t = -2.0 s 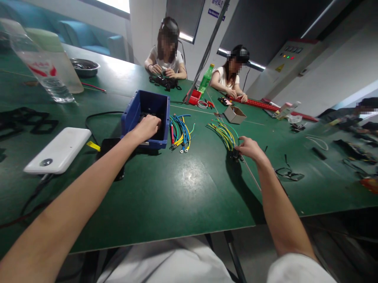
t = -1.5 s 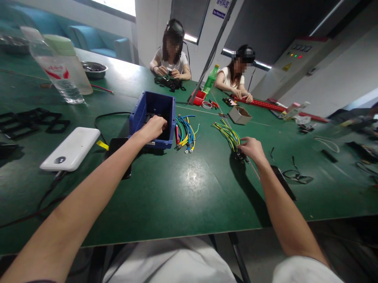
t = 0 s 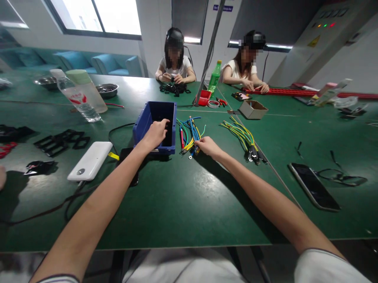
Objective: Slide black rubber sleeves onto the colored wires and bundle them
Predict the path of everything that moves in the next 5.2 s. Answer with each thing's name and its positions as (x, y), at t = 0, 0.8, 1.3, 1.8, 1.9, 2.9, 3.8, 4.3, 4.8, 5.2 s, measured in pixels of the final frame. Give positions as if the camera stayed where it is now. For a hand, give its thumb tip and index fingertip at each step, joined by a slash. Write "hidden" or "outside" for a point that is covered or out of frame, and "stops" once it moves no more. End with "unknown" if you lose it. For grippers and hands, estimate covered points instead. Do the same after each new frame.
thick blue wire with ring terminal: (194, 130) (200, 124) (207, 130) (209, 133) (210, 135) (223, 147) (232, 150) (230, 151) (230, 152) (226, 152)
black rubber sleeve: hidden (173, 153) (178, 159) (179, 164) (181, 164) (186, 170) stops
left hand: (166, 131)/(170, 122) (172, 153)/(173, 151) (181, 162)/(181, 158) (182, 166)/(183, 164) (183, 167)/(184, 164) (187, 172)/(188, 170) (188, 172)/(188, 170) (188, 174)/(189, 171) stops
right hand: (195, 142)/(199, 149) (194, 140)/(195, 145) (191, 142)/(195, 145) (193, 146)/(197, 149) (194, 148)/(198, 151) (203, 161)/(204, 162) (200, 164)/(201, 165) (198, 165)/(201, 165) (197, 167)/(200, 166) (196, 170)/(198, 168)

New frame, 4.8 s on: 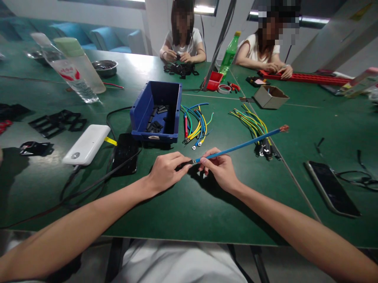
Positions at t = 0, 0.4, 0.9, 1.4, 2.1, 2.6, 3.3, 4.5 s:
thick blue wire with ring terminal: (242, 145) (238, 145) (235, 146) (234, 146) stops
right hand: (201, 159)/(204, 158) (199, 162)/(202, 161) (199, 161)/(200, 161) (199, 161)/(201, 161) (207, 154)/(209, 154) (204, 154)/(212, 152) (204, 153)/(212, 152) (202, 156)/(210, 153)

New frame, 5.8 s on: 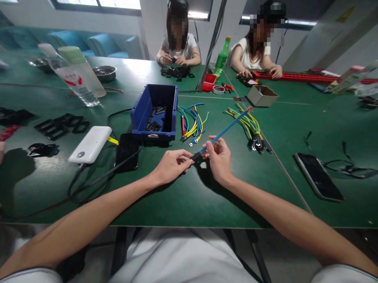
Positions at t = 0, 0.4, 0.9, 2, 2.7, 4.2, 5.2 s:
thick blue wire with ring terminal: (226, 130) (237, 126) (235, 119) (261, 104) (257, 113) (253, 122) (253, 122)
black rubber sleeve: (197, 156) (207, 156) (214, 150) (248, 136) (264, 140) hidden hidden
black rubber sleeve: hidden hidden hidden hidden hidden (187, 149) (185, 162)
left hand: (195, 161)/(195, 160) (188, 145)/(187, 145) (164, 121)/(159, 118) (164, 120)/(168, 117) (164, 120)/(169, 117) (183, 155)/(190, 152) (186, 169)/(192, 162)
right hand: (207, 142)/(210, 139) (213, 140)/(216, 132) (217, 135)/(219, 125) (249, 118)/(250, 114) (259, 125)/(264, 123) (214, 134)/(216, 138) (195, 131)/(202, 134)

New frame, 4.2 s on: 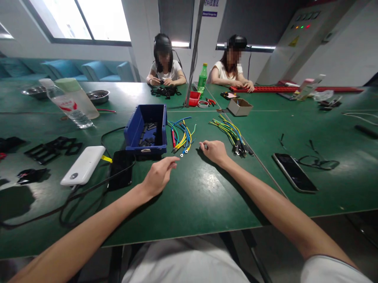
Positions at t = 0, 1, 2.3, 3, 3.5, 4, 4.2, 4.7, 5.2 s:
curved blue wire with ring terminal: (190, 136) (186, 133) (188, 129) (202, 128) (208, 139) (217, 144) (218, 144) (219, 143) (216, 143)
black rubber sleeve: (176, 160) (176, 172) (163, 159) (169, 162) stops
left hand: (173, 165)/(179, 162) (177, 178)/(183, 171) (164, 163)/(168, 169) (170, 163)/(175, 160) (172, 164)/(173, 162) (174, 166)/(173, 162) stops
right hand: (201, 144)/(203, 147) (184, 143)/(191, 144) (184, 134)/(189, 133) (184, 153)/(190, 151) (187, 160)/(192, 160) stops

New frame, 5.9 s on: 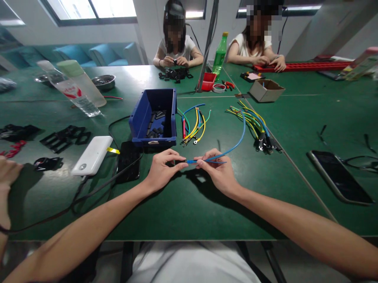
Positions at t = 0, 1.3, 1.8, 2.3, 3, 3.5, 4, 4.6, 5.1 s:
curved blue wire with ring terminal: (242, 138) (235, 140) (242, 139) (235, 139) (231, 136) (233, 130) (234, 132) (232, 133) (234, 129)
black rubber sleeve: (181, 161) (183, 165) (189, 157) (190, 159) stops
right hand: (199, 162)/(204, 161) (196, 163)/(203, 161) (200, 158)/(208, 157) (199, 159)/(207, 156) (202, 155)/(209, 153) stops

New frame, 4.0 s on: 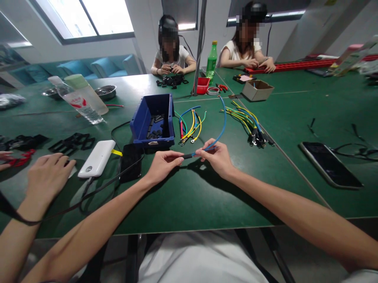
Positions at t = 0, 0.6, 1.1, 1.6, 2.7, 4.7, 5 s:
curved blue wire with ring terminal: (224, 127) (223, 127) (224, 124) (220, 124) (212, 118) hidden (261, 111)
black rubber sleeve: (188, 156) (189, 156) (188, 156) (186, 159) (192, 157) hidden (260, 135)
left hand: (185, 160)/(185, 155) (185, 160)/(186, 156) (184, 159)/(185, 156) (182, 162)/(184, 161) (190, 163)/(189, 159) (163, 130)/(165, 128) (163, 130)/(165, 128)
right hand: (196, 151)/(204, 149) (196, 150)/(203, 149) (196, 149)/(203, 148) (194, 152)/(201, 151) (195, 153)/(196, 139) unknown

